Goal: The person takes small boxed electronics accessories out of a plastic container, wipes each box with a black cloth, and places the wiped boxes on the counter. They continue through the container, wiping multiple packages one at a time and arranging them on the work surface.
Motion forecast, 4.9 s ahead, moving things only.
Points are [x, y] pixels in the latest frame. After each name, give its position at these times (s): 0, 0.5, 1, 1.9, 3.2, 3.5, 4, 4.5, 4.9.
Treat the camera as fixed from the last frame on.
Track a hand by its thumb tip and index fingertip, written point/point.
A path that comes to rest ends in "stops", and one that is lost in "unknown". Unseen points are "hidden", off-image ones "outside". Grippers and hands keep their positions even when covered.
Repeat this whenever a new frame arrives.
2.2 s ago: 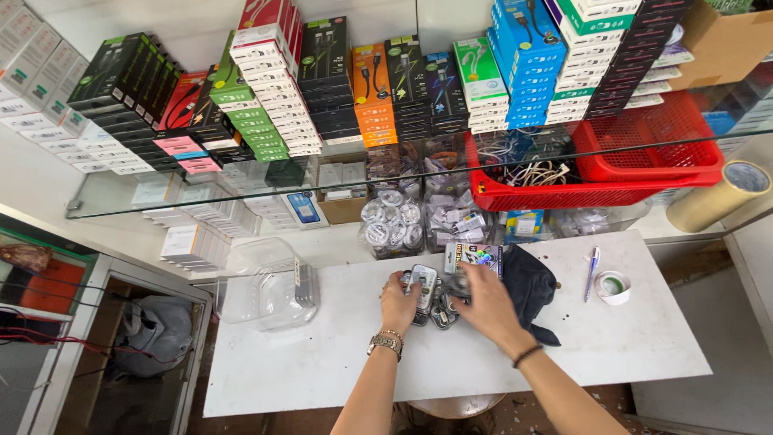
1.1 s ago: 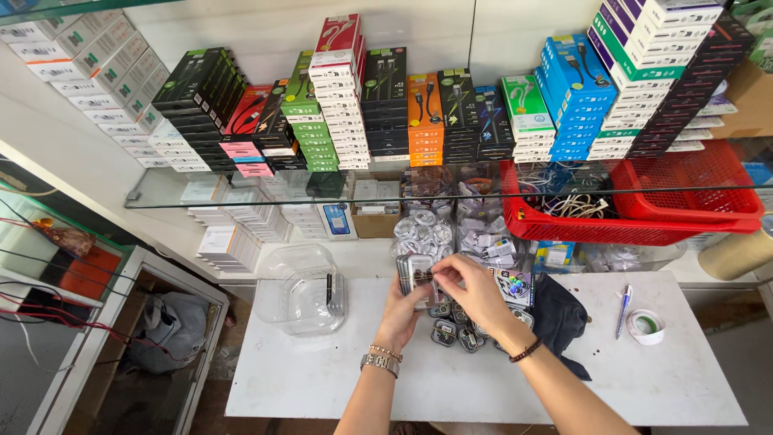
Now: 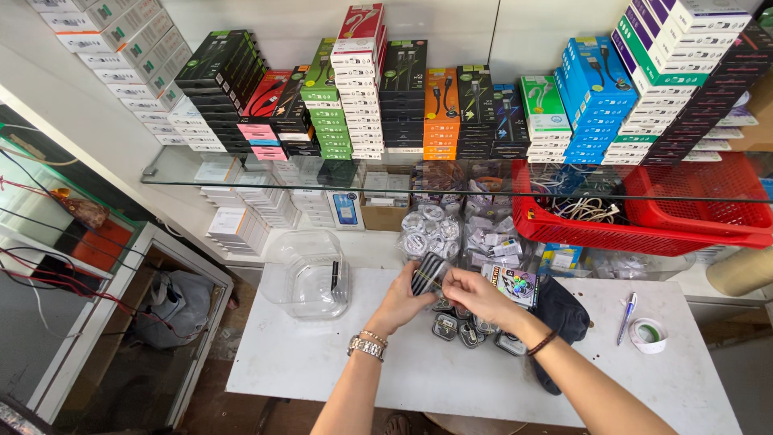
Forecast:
black cloth: [562, 320] [562, 320] [562, 320] [559, 331] [444, 282] [458, 294] [461, 310] [421, 302] [439, 283]
clear rectangular earphone case: [430, 274] [424, 307] [402, 305] [427, 288] [422, 274] [376, 290] [379, 305] stops
clear rectangular earphone case: hidden hidden hidden [397, 305] [397, 305] [397, 305] [397, 305] [414, 307] [421, 288]
thin rubber band: [432, 278] [444, 263] [438, 305] hidden hidden [422, 303] stops
left hand: [436, 297]/[420, 263] [420, 319]/[430, 294] [413, 310]/[394, 299] [429, 293]/[425, 269] [420, 271]/[411, 259] [374, 279]/[366, 270] [410, 311]/[392, 280] [418, 293]/[431, 292] [429, 299]/[428, 284]
right hand: [444, 286]/[448, 292] [454, 255]/[456, 263] [437, 311]/[444, 312] [566, 319]/[589, 310] [432, 285]/[436, 267] [453, 285]/[464, 274] [470, 303]/[479, 297] [426, 303]/[449, 290] [454, 267]/[460, 262]

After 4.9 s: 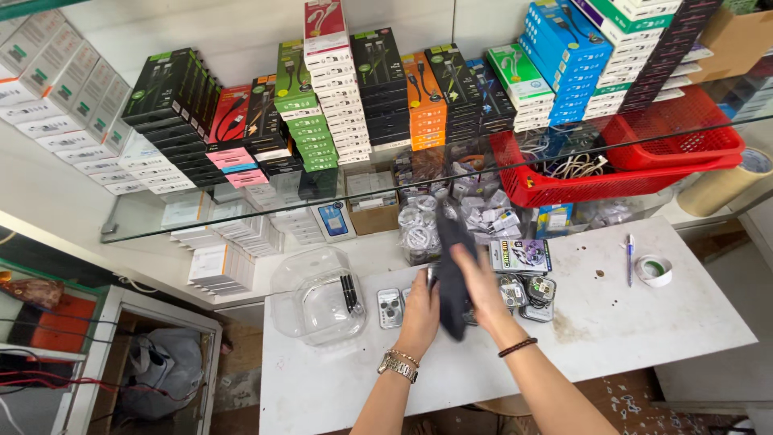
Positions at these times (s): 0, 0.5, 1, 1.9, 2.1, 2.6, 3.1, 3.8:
black cloth: [453, 268] [438, 298] [489, 300] [445, 270] [478, 280] [444, 280] [496, 290] [455, 298]
clear rectangular earphone case: [432, 278] [406, 266] [393, 306] [389, 313] [389, 313] [389, 313] hidden hidden
clear rectangular earphone case: [407, 298] [407, 298] [407, 298] [439, 282] [449, 284] [418, 261] [394, 304] [393, 313]
clear rectangular earphone case: hidden hidden hidden [414, 303] [414, 303] [414, 303] [414, 303] [437, 287]
left hand: [437, 287]/[431, 273] [406, 260]/[401, 252] [398, 307]/[377, 274] [430, 268]/[445, 264] [440, 277]/[444, 264] [422, 259]/[426, 248] [398, 303]/[384, 275] [451, 303]/[424, 259]
right hand: [456, 250]/[458, 243] [436, 285]/[445, 274] [488, 282]/[496, 276] [442, 279]/[459, 253] [472, 253]/[482, 249] [442, 279]/[457, 259] [494, 280]/[505, 268] [449, 283]/[454, 261]

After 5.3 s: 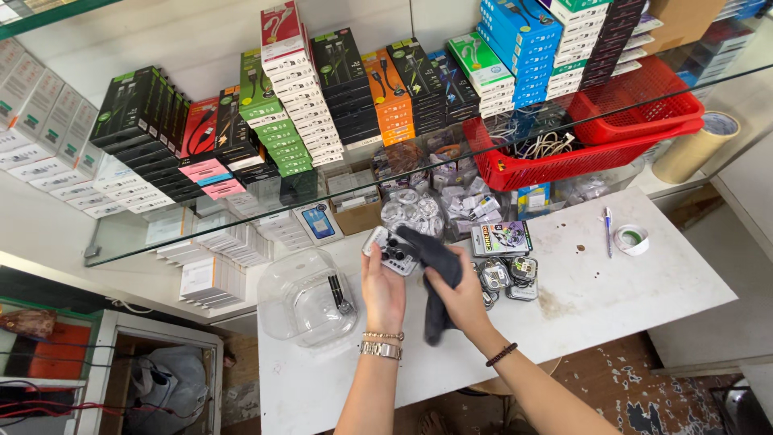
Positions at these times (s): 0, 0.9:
black cloth: [437, 275] [478, 342]
clear rectangular earphone case: [391, 250] [385, 302]
left hand: [378, 247]/[382, 234] [387, 300]/[372, 286]
right hand: [422, 269]/[435, 247] [390, 312]/[400, 295]

